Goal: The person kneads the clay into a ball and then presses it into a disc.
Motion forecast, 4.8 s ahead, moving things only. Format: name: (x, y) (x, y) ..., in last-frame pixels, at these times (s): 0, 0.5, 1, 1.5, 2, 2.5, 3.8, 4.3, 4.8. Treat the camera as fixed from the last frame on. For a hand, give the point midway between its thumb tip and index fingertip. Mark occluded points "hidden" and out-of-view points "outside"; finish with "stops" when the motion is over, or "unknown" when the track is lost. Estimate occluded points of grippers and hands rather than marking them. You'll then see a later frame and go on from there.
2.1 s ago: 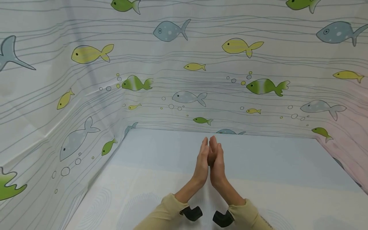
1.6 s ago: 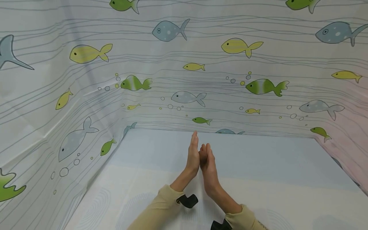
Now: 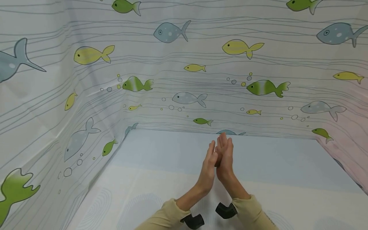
brown clay ball: (219, 160) (211, 159) (204, 156) (209, 158) (217, 161) (217, 161) (210, 160) (216, 161) (214, 163)
left hand: (211, 147) (203, 142) (194, 133) (201, 141) (210, 149) (209, 148) (202, 142) (208, 147) (206, 147)
right hand: (224, 136) (214, 142) (208, 145) (212, 142) (223, 138) (222, 136) (213, 143) (222, 138) (218, 141)

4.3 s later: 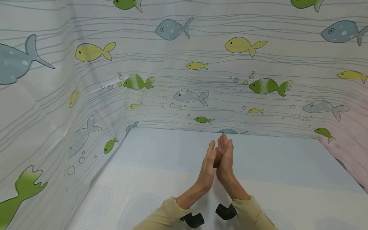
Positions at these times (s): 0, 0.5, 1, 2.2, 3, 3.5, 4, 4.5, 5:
brown clay ball: (217, 160) (216, 162) (206, 159) (216, 162) (213, 161) (206, 160) (208, 159) (215, 160) (219, 158)
left hand: (210, 146) (207, 146) (195, 137) (208, 147) (205, 145) (198, 139) (199, 139) (207, 144) unknown
right hand: (224, 137) (220, 140) (208, 148) (222, 140) (216, 142) (208, 147) (211, 145) (219, 140) (227, 135)

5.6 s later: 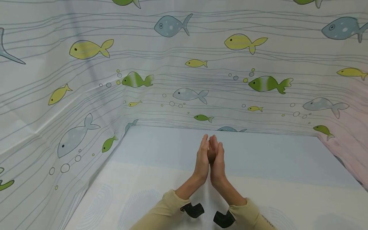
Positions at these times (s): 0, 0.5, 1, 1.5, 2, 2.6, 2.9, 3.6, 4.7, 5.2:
brown clay ball: (211, 157) (204, 154) (212, 157) (213, 157) (209, 157) (204, 155) (206, 156) (221, 158) (203, 155) (214, 159)
left hand: (203, 138) (195, 129) (206, 141) (206, 144) (200, 137) (193, 127) (197, 132) (213, 149) (192, 128) (207, 140)
right hand: (214, 140) (210, 144) (217, 140) (219, 139) (212, 142) (210, 146) (212, 144) (231, 134) (212, 145) (220, 136)

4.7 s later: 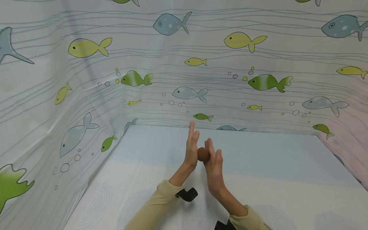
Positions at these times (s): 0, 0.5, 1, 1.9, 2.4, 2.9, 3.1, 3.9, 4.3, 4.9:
brown clay ball: (203, 155) (213, 158) (219, 157) (202, 154) (204, 156) (213, 158) (216, 158) (204, 155) (202, 153) (213, 156)
left hand: (192, 127) (206, 139) (214, 146) (189, 127) (194, 132) (207, 143) (210, 145) (194, 127) (192, 125) (207, 140)
right hand: (212, 144) (220, 136) (230, 130) (207, 145) (204, 145) (222, 135) (227, 133) (207, 144) (203, 150) (220, 136)

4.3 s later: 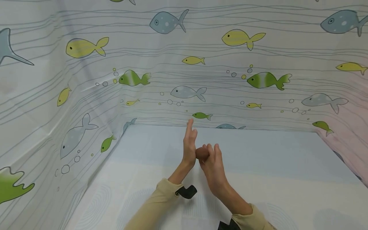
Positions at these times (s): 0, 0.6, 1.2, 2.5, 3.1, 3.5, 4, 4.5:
brown clay ball: (202, 153) (213, 156) (218, 158) (214, 158) (223, 156) (208, 159) (204, 155) (216, 158)
left hand: (191, 125) (207, 140) (213, 142) (207, 141) (219, 144) (200, 134) (193, 129) (209, 142)
right hand: (204, 150) (220, 135) (224, 135) (220, 137) (232, 130) (210, 146) (208, 144) (222, 137)

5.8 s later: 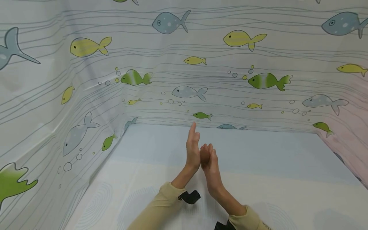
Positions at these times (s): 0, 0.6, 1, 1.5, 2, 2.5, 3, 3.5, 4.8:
brown clay ball: (205, 156) (212, 158) (219, 157) (217, 158) (203, 157) (207, 157) (216, 158) (210, 161) (218, 159)
left hand: (193, 128) (204, 139) (213, 144) (210, 140) (192, 128) (200, 135) (209, 142) (202, 135) (211, 142)
right hand: (209, 147) (218, 139) (228, 134) (221, 137) (207, 147) (216, 139) (223, 134) (212, 143) (228, 132)

